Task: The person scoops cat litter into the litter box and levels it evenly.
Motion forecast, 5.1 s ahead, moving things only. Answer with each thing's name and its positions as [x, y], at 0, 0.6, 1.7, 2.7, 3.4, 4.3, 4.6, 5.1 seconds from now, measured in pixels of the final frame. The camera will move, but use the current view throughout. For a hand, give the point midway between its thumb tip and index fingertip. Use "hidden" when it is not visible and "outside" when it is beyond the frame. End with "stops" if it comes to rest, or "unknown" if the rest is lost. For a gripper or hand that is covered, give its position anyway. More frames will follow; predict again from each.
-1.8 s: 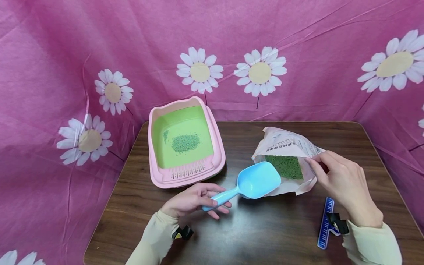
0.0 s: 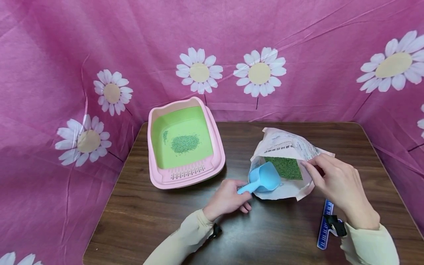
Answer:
light blue plastic scoop: [262, 181] [264, 179] [269, 177] [274, 175] [279, 173] stops
left hand: [257, 198] [260, 194] [265, 187] [272, 184] [279, 184] [283, 181] [282, 182] [279, 186]

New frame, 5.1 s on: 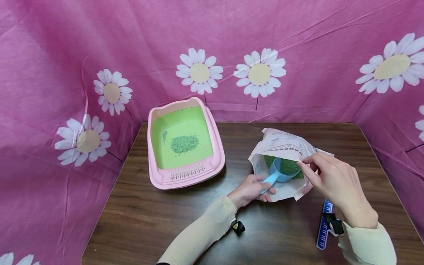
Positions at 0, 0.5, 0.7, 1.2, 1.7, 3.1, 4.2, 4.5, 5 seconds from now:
light blue plastic scoop: [280, 173] [278, 176] [278, 176] [277, 177] [277, 177] [273, 177] [267, 181] [264, 182] [256, 182]
left hand: [279, 187] [274, 193] [274, 194] [272, 197] [271, 197] [265, 198] [252, 200] [246, 201] [235, 201]

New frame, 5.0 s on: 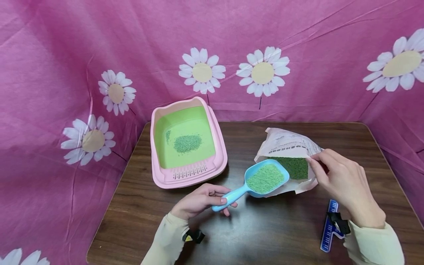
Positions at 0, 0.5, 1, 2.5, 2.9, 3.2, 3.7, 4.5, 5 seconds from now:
light blue plastic scoop: [258, 183] [245, 180] [231, 172] [189, 144] [182, 141] stops
left hand: [236, 201] [223, 199] [209, 195] [181, 165] [178, 160] [177, 158] [177, 155] [177, 152] [177, 151]

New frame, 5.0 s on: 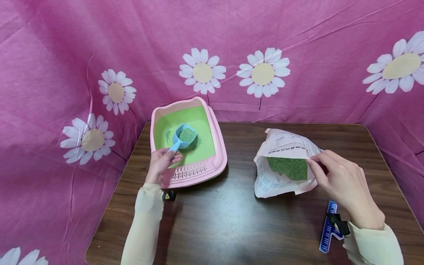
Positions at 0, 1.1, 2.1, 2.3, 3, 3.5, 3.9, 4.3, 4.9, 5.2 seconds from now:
light blue plastic scoop: [182, 140] [178, 140] [174, 138] [174, 138] [171, 137] [171, 136] [170, 135] [168, 135] [169, 132] [176, 132]
left hand: [177, 151] [173, 148] [172, 147] stops

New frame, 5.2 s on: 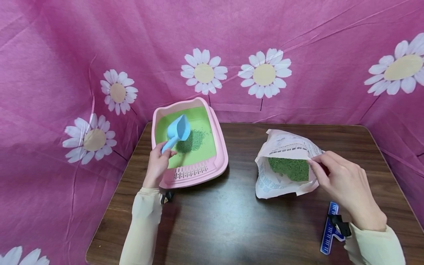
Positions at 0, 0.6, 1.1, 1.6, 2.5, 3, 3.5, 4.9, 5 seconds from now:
light blue plastic scoop: [178, 132] [194, 134] [195, 129] [224, 150] [244, 177] [251, 185] [255, 185] [263, 189] [263, 189]
left hand: [171, 145] [180, 150] [178, 150] [199, 173] [213, 198] [220, 203] [229, 202] [250, 213] [250, 214]

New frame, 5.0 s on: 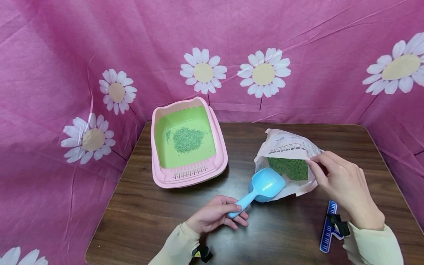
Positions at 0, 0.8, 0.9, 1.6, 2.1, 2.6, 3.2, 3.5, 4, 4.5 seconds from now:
light blue plastic scoop: [262, 188] [262, 190] [262, 190] [265, 186] [267, 183] [270, 179] [274, 175] [276, 173] [277, 172] [279, 170]
left hand: [250, 213] [254, 211] [255, 211] [264, 198] [267, 192] [271, 189] [275, 188] [276, 187] [279, 185] [281, 184]

